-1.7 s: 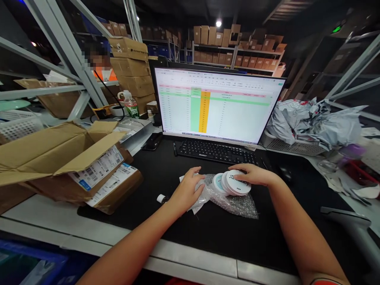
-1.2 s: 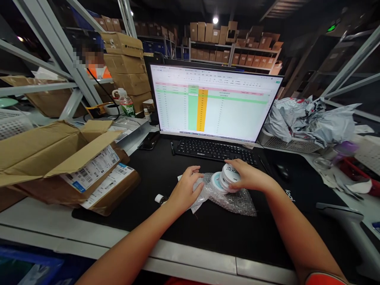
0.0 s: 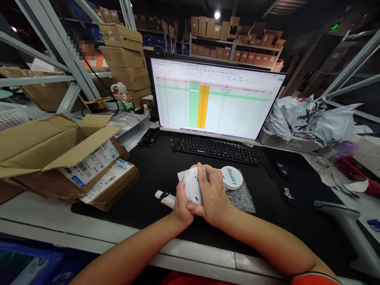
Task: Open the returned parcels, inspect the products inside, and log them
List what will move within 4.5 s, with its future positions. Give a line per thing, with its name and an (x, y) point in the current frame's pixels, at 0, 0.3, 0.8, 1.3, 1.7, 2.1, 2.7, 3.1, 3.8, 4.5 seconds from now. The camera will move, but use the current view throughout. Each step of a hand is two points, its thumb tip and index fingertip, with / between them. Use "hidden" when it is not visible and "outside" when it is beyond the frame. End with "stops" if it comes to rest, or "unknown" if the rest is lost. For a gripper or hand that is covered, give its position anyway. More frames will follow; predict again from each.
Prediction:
white round cosmetic jar: (191, 188) (191, 184) (197, 180) (187, 170) (192, 175) (197, 180) (196, 181) (193, 177) (192, 177) (199, 182)
white jar lid with logo: (195, 187) (194, 182) (200, 178) (216, 193) (205, 212) stops
white round puff with logo: hidden hidden hidden (186, 167) (192, 173) (197, 178) (198, 183) (189, 198) (194, 194) (199, 182)
left hand: (181, 177)/(194, 175) (185, 165)/(200, 171) (190, 166)/(203, 169) (175, 160)/(192, 160) (180, 161)/(202, 162) (186, 165)/(206, 164) (187, 167)/(205, 167) (181, 166)/(204, 163) (180, 167)/(202, 165) (192, 168)/(205, 168)
right hand: (182, 204)/(197, 164) (188, 202)/(188, 171) (198, 200)/(201, 161) (220, 211)/(207, 174) (212, 231)/(193, 200) (210, 179)/(205, 172) (212, 179)/(209, 180) (205, 210)/(195, 208) (205, 197)/(197, 190) (202, 185)/(194, 172)

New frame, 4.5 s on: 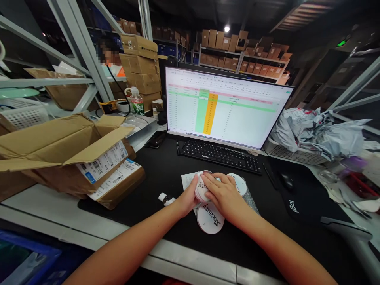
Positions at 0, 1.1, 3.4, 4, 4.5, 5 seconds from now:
white round cosmetic jar: (204, 188) (201, 190) (177, 179) stops
white round cosmetic jar: (237, 186) (237, 186) (202, 191) (201, 194) (200, 205) (194, 177)
white jar lid with logo: (211, 217) (205, 189) (177, 177) stops
white jar lid with logo: (237, 184) (237, 184) (206, 189) (204, 193) (201, 208) (216, 228)
left hand: (198, 173)/(211, 174) (197, 173)/(217, 176) (194, 178)/(206, 181) (195, 178)/(203, 182) (207, 179)/(212, 193) (189, 162)/(206, 167)
right hand: (208, 191)/(200, 177) (201, 206)/(204, 174) (195, 201)/(212, 170) (192, 205)/(209, 174) (208, 215)/(193, 196) (221, 241)/(198, 212)

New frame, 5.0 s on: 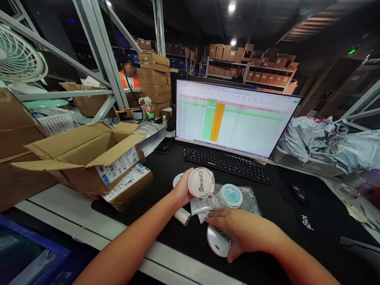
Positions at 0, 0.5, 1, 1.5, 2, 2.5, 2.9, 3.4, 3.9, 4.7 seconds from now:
white round cosmetic jar: (200, 184) (211, 195) (207, 189) (202, 187) (209, 195) (211, 198) (214, 196) (201, 184) (202, 184) (196, 177)
white jar lid with logo: (221, 239) (221, 237) (221, 237) (221, 237) (221, 237) (221, 237) (221, 237) (221, 237) (221, 237) (225, 209)
white round puff with logo: (201, 182) (212, 195) (209, 195) (205, 211) (210, 195) (210, 198) (212, 198) (201, 181) (203, 181) (196, 175)
left hand: (196, 168)/(212, 174) (207, 179)/(218, 183) (198, 176)/(213, 177) (193, 176)/(211, 172) (200, 179)/(218, 180) (206, 181)/(223, 187) (214, 190)/(220, 191) (197, 179)/(200, 171) (201, 180)/(202, 167) (185, 165)/(199, 166)
right hand: (226, 253)/(203, 220) (221, 186)/(219, 181) (225, 195)/(220, 190) (220, 231)/(213, 232) (224, 203)/(218, 195) (215, 208)/(209, 188) (217, 207)/(210, 192) (217, 200)/(214, 179) (216, 200)/(213, 180) (226, 234)/(219, 188)

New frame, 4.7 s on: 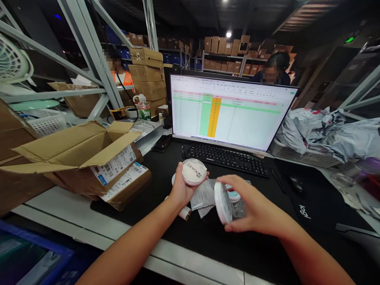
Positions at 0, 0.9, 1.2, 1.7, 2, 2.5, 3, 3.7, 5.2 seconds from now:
white round cosmetic jar: (194, 173) (200, 197) (198, 197) (205, 184) (184, 170) (205, 188) (213, 180) (184, 175) (179, 180)
white round cosmetic jar: (234, 195) (234, 195) (234, 195) (234, 195) (229, 190) hidden hidden (228, 191) (206, 187)
white jar lid with logo: (223, 203) (204, 197) (202, 197) (206, 183) (185, 167) (205, 185) (214, 177) (185, 172) (179, 177)
left hand: (182, 162)/(197, 162) (190, 185)/(207, 175) (191, 190)/(203, 178) (210, 186)/(205, 167) (185, 156)/(181, 157) (201, 167)/(201, 173) (215, 181)/(209, 189) (184, 166)/(176, 176) (194, 178)/(209, 170)
right hand: (225, 227)/(217, 183) (197, 230)/(209, 185) (194, 243)/(205, 184) (217, 195)/(217, 164) (235, 205)/(223, 177) (214, 188)/(210, 176) (214, 179)/(213, 182) (235, 204)/(223, 176) (205, 201)/(215, 171)

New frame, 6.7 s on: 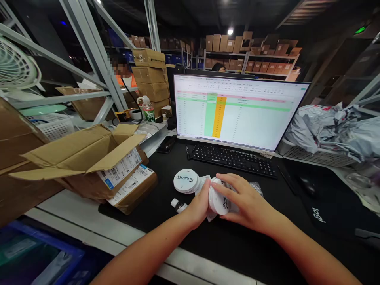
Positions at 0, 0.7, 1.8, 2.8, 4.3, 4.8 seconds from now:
white round cosmetic jar: (215, 197) (214, 195) (215, 192) (219, 204) (215, 200) (213, 200)
white jar lid with logo: (220, 196) (251, 194) (248, 195) (248, 195) (217, 200) (214, 199)
white round puff with logo: hidden (215, 193) (225, 176) (219, 201) hidden hidden
left hand: (209, 177)/(223, 182) (209, 174)/(230, 191) (206, 175)/(227, 182) (214, 182)/(230, 193) (204, 184)/(225, 180) (208, 198)/(217, 178)
right hand: (224, 213)/(213, 185) (256, 217)/(242, 181) (241, 175)/(241, 179) (224, 213)/(212, 205) (217, 220)/(216, 180) (213, 240)/(217, 184)

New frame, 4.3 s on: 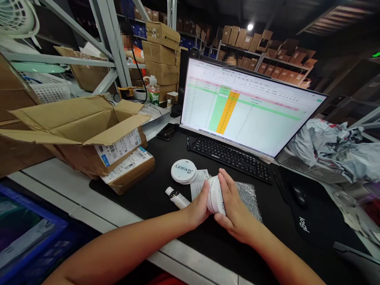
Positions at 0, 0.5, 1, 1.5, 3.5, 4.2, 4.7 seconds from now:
white round cosmetic jar: (214, 196) (212, 195) (221, 216) (210, 193) (236, 219) (235, 215) (234, 219)
white jar lid with logo: (218, 196) (215, 195) (228, 214) (214, 193) (229, 217) (228, 212) hidden
gray handheld barcode scanner: (360, 260) (360, 260) hidden hidden (372, 276) (288, 249) (246, 182)
left hand: (205, 178)/(225, 177) (210, 192)/(218, 174) (238, 273)/(230, 201) (223, 221)/(217, 172) (231, 242)/(237, 200) (232, 236)/(235, 196) (234, 236)/(232, 198)
right hand: (214, 215)/(219, 176) (207, 233)/(219, 180) (224, 225)/(223, 184) unknown

